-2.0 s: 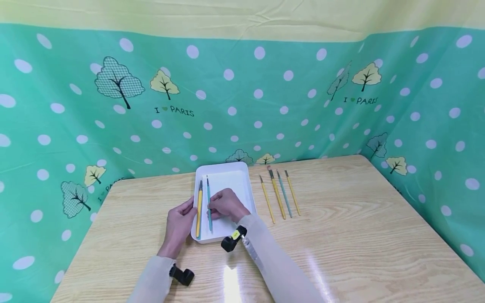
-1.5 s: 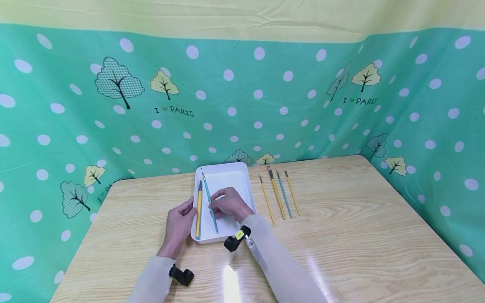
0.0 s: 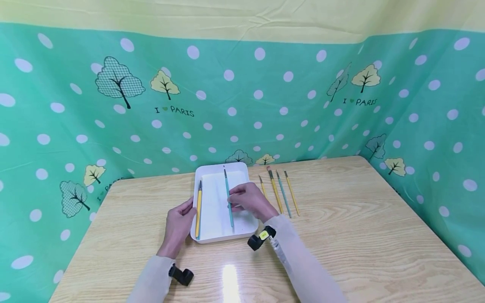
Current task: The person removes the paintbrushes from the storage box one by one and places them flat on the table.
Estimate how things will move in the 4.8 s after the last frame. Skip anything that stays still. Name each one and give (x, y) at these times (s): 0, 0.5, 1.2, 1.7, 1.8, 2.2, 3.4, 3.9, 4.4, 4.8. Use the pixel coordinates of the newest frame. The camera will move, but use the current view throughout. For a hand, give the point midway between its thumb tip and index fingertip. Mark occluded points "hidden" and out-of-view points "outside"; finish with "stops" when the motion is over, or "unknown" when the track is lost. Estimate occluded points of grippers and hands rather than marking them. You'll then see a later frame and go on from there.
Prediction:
teal paintbrush: (229, 199) (237, 199) (249, 196) (259, 195) (262, 194) (269, 192) (287, 188) (295, 186) (300, 189) (301, 189)
right hand: (225, 199) (233, 197) (246, 194) (257, 191) (260, 190) (267, 189) (286, 187) (294, 187) (299, 189) (300, 190)

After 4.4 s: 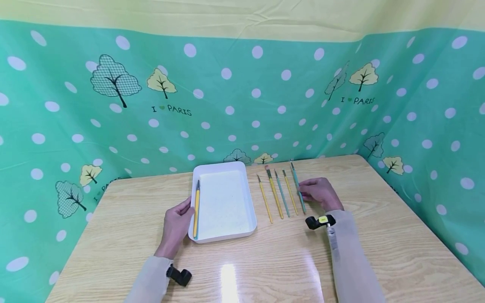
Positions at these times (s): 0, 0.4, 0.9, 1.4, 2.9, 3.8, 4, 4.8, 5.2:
right hand: (297, 188) (298, 189) (298, 190) (299, 189) (255, 181) (220, 193) (213, 195) (198, 206) (193, 209)

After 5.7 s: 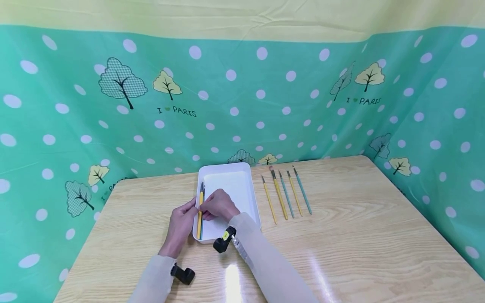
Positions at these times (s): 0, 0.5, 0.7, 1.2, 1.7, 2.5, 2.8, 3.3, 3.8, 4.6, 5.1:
thick yellow paintbrush: (200, 210) (203, 206) (205, 205) (209, 204) (215, 203) (225, 201) (229, 199) (239, 197) (250, 194) (260, 193) (268, 189)
right hand: (197, 212) (200, 208) (201, 207) (205, 204) (211, 202) (220, 201) (225, 199) (236, 195) (247, 191) (258, 189) (267, 186)

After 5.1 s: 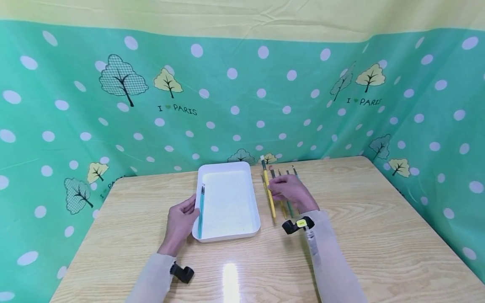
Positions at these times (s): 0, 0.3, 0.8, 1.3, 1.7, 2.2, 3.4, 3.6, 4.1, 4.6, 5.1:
thick yellow paintbrush: (268, 189) (274, 188) (283, 187) (291, 187) (299, 186) (306, 186) (311, 189) stops
right hand: (267, 186) (272, 186) (281, 185) (290, 183) (299, 183) (306, 183) (311, 187) stops

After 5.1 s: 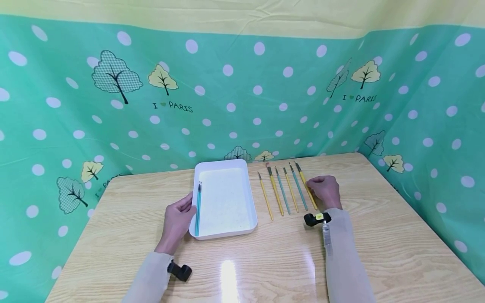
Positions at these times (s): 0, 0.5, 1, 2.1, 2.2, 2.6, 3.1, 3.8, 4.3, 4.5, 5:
right hand: (307, 184) (301, 177) (284, 175) (242, 177) (239, 177) (227, 183) (214, 192) (200, 202) (196, 207) (196, 208) (192, 214)

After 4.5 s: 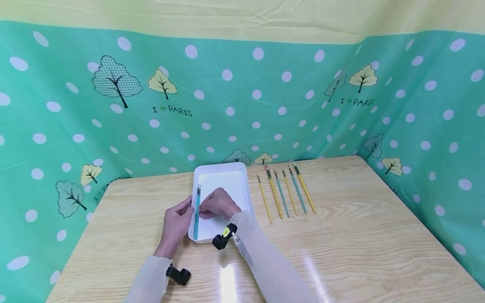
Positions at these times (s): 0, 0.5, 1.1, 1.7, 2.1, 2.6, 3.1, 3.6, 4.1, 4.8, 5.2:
thin teal paintbrush: (198, 214) (196, 212) (197, 210) (202, 203) (206, 201) (213, 200) (219, 202) (227, 201) (235, 200) (248, 195) (256, 194)
right hand: (195, 211) (191, 217) (192, 216) (196, 209) (201, 204) (208, 203) (214, 203) (223, 201) (231, 200) (245, 194) (254, 191)

